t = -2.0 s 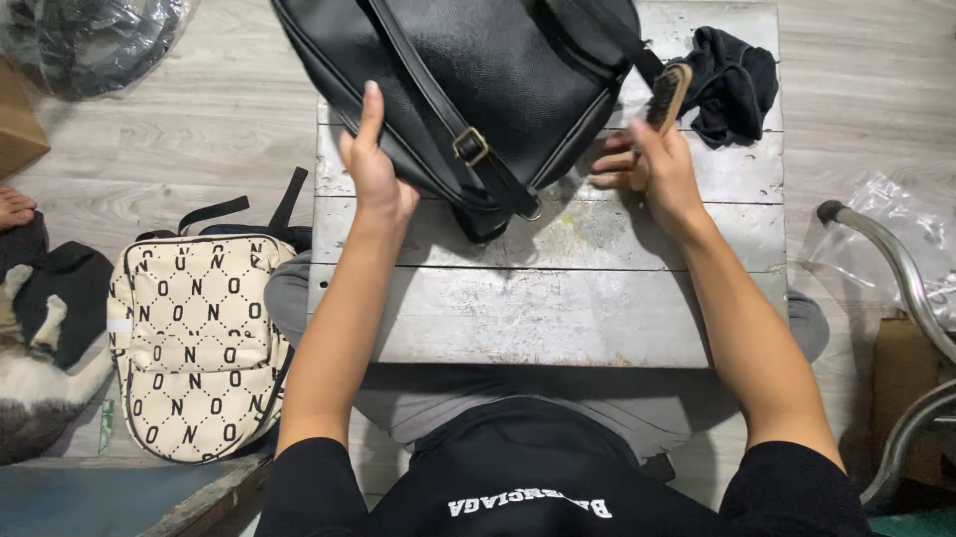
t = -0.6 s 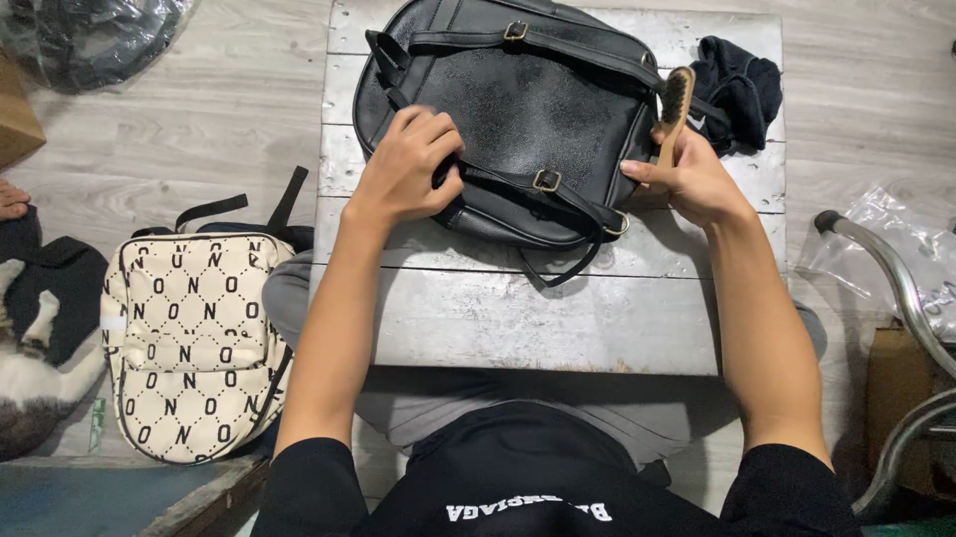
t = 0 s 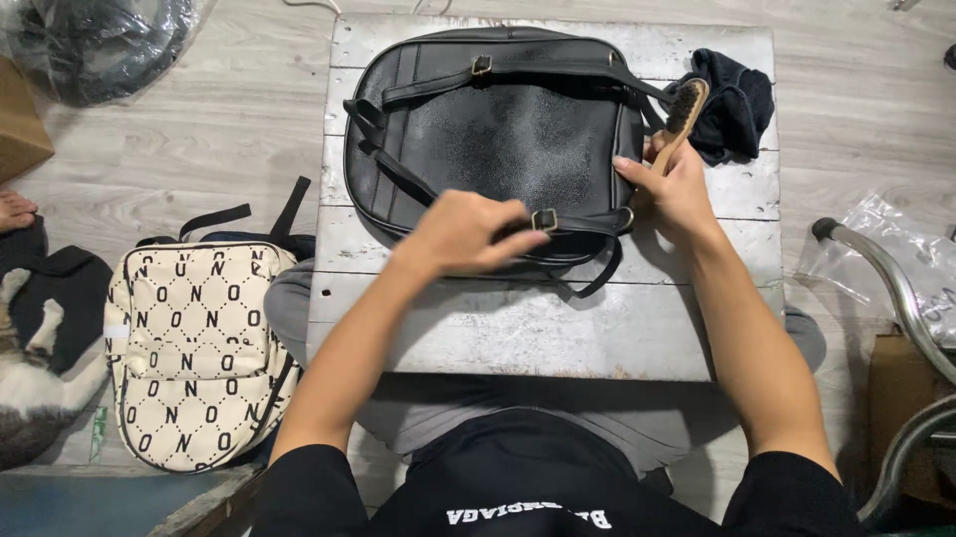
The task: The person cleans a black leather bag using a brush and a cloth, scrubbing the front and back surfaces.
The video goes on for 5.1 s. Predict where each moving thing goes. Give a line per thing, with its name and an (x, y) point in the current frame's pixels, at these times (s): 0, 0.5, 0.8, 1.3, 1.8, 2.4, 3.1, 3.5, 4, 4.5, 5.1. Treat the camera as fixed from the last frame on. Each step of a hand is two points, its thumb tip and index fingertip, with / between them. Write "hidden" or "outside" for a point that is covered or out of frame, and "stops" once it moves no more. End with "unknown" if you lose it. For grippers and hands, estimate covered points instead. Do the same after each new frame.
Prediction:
wooden brush: (680, 122) (699, 124) (703, 124) (691, 121) (684, 121) (681, 121) (679, 120) (688, 117) (719, 100) (714, 91) (670, 125)
left hand: (539, 242)/(513, 227) (560, 284)/(567, 272) (559, 301)/(560, 279) (585, 240)/(581, 259) (515, 362)/(495, 340) (632, 288)/(584, 235) (606, 252)/(609, 210) (437, 236)/(438, 226) (457, 233)/(448, 215) (382, 85)/(402, 81) (394, 120)/(416, 90)
right hand: (625, 161)/(658, 151) (631, 148)/(665, 152) (631, 146)/(670, 148) (623, 148)/(664, 151) (625, 146)/(663, 146) (623, 148)/(659, 147) (613, 150)/(648, 144) (630, 145)/(662, 142) (660, 117)/(675, 110) (701, 122)/(707, 117) (647, 143)/(674, 115)

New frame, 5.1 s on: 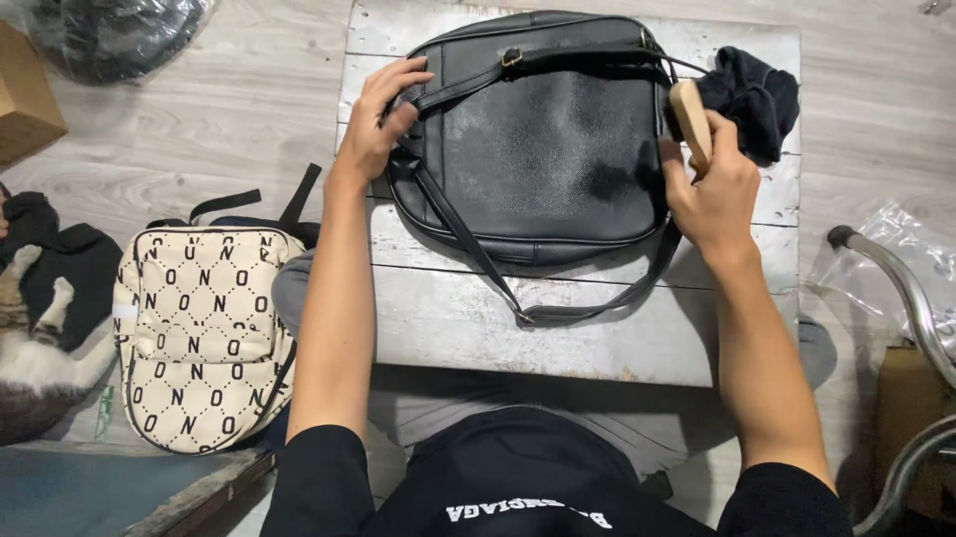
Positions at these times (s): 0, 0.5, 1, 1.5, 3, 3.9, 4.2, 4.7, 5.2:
black leather backpack: (527, 139) (528, 138) (526, 140) (524, 140) (525, 133) (540, 116) stops
wooden brush: (693, 125) (679, 134) (750, 101) (744, 106) (529, 289) (623, 140) (526, 217) (514, 227) (505, 237)
left hand: (412, 110)/(434, 80) (433, 122)/(433, 80) (399, 96)/(389, 79) (427, 106)/(417, 70) (418, 107)/(422, 93) (453, 129)/(444, 77) (452, 126)/(444, 90) stops
right hand: (669, 143)/(698, 115) (639, 165)/(677, 176) (678, 139)/(699, 107) (687, 125)/(720, 124) (523, 315)/(524, 277) (626, 170)/(630, 135) (562, 235)/(542, 201) (546, 242)/(525, 213) (538, 253)/(519, 225)

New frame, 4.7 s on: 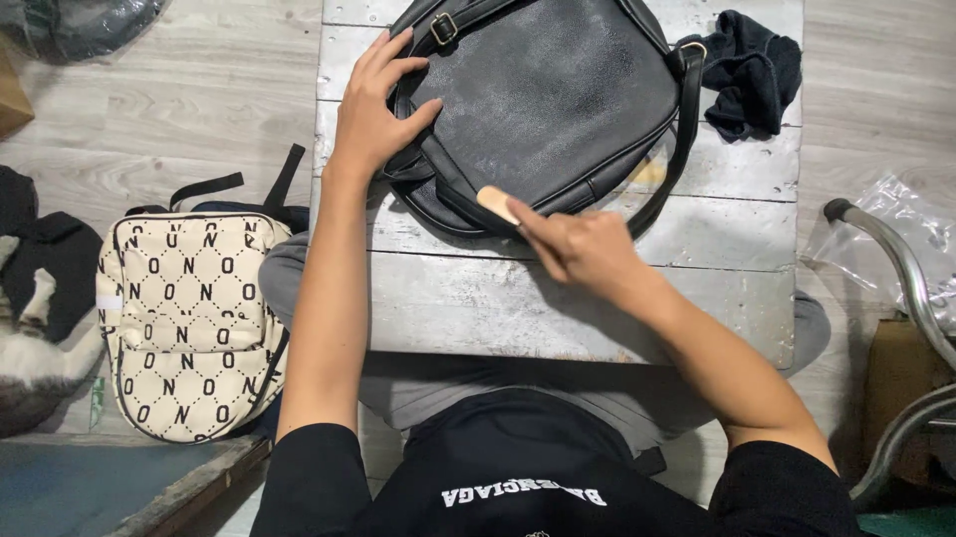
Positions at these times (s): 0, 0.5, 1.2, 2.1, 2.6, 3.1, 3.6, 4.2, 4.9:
wooden brush: (506, 210) (498, 221) (512, 208) (647, 108) (653, 99) (622, 119) (592, 132) (660, 101) (559, 161)
left hand: (437, 103)/(429, 66) (436, 103)/(428, 66) (476, 148)/(457, 78) (474, 214)/(461, 101) stops
right hand: (540, 225)/(518, 195) (532, 237)/(512, 208) (536, 234)/(517, 201) (636, 143)/(637, 103) (650, 130)/(648, 96) (627, 144)/(613, 102) (612, 157)/(582, 123) (648, 133)/(650, 95) (583, 194)/(561, 158)

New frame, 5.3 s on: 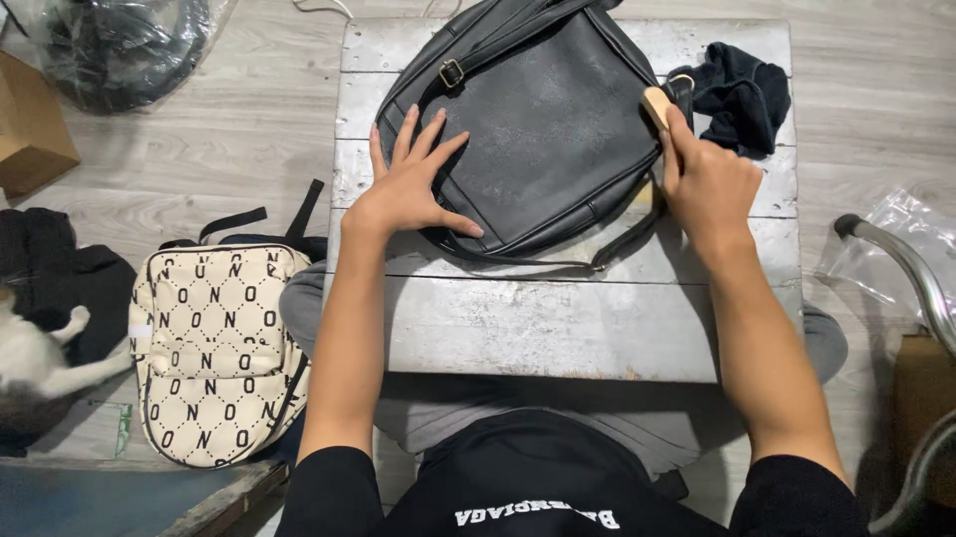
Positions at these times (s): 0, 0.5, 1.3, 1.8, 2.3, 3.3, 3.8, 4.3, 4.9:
black leather backpack: (521, 124) (522, 123) (521, 126) (517, 129) (516, 129) (524, 147) (520, 156) stops
wooden brush: (662, 116) (642, 122) (510, 237) (516, 221) (553, 150) (539, 144) (538, 140) (542, 77) (469, 142)
left hand: (482, 237)/(466, 137) (483, 235)/(467, 132) (481, 237)/(467, 131) (478, 238)/(465, 133) (473, 228)/(464, 117) (417, 177)/(389, 136) (446, 139)/(439, 90) (422, 142)/(438, 103) (404, 147)/(436, 101)
right hand: (656, 140)/(652, 110) (636, 153)/(631, 128) (542, 252)/(521, 221) (543, 226)/(519, 199) (576, 179)/(551, 145) (555, 168)/(555, 143) (571, 165)/(534, 128) (562, 115)/(533, 74) (497, 155)/(469, 124)

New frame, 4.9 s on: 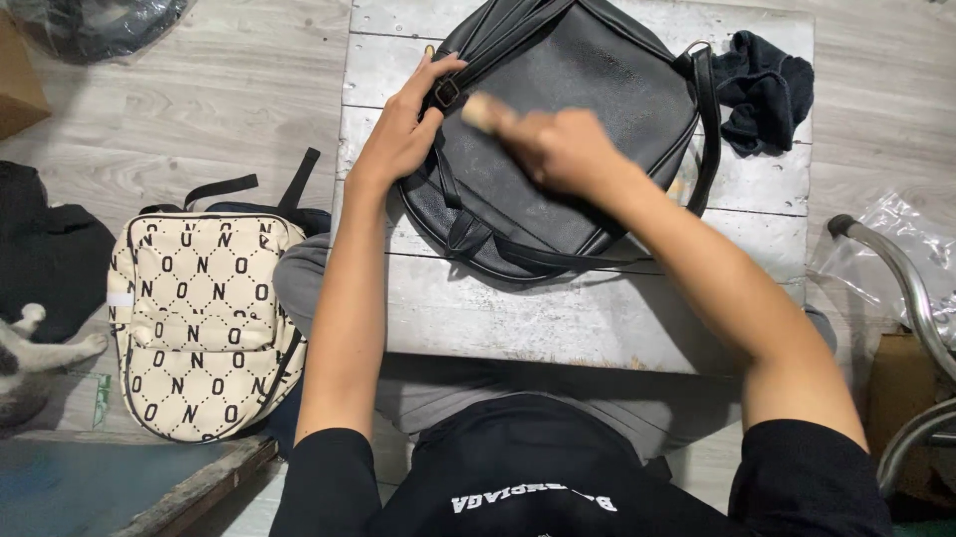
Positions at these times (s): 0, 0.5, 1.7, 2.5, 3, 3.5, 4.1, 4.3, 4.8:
wooden brush: (491, 118) (478, 116) (511, 39) (447, 150) (494, 90) (466, 127) (517, 82) (467, 173) (536, 107)
left hand: (427, 119)/(465, 71) (418, 106)/(461, 80) (409, 137)/(440, 71) (409, 144)/(434, 71) (411, 143)/(433, 72) (426, 141)/(433, 71) stops
right hand: (520, 134)/(494, 99) (507, 126)/(486, 98) (523, 66)/(512, 29) (478, 165)/(454, 128) (515, 123)/(488, 88) (492, 151)/(467, 111) (533, 118)/(512, 80) (506, 189)/(468, 151) (556, 139)/(533, 98)

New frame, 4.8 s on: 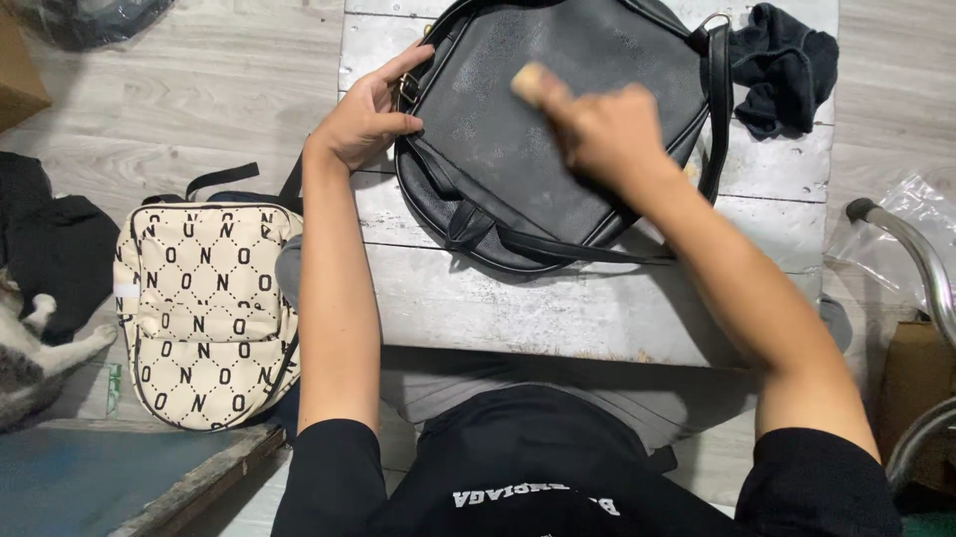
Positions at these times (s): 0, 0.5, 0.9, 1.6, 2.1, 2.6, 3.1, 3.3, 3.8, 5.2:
wooden brush: (539, 90) (564, 7) (525, 0) (532, 7) (510, 44) (484, 60) (456, 120) (485, 64) (459, 131) (499, 133)
right hand: (561, 123)/(536, 80) (577, 49)/(553, 3) (539, 14)/outside (538, 36)/(533, 4) (517, 85)/(506, 37) (509, 88)/(489, 50) (492, 129)/(456, 93) (493, 103)/(468, 66) (494, 143)/(463, 106) (534, 135)/(498, 102)

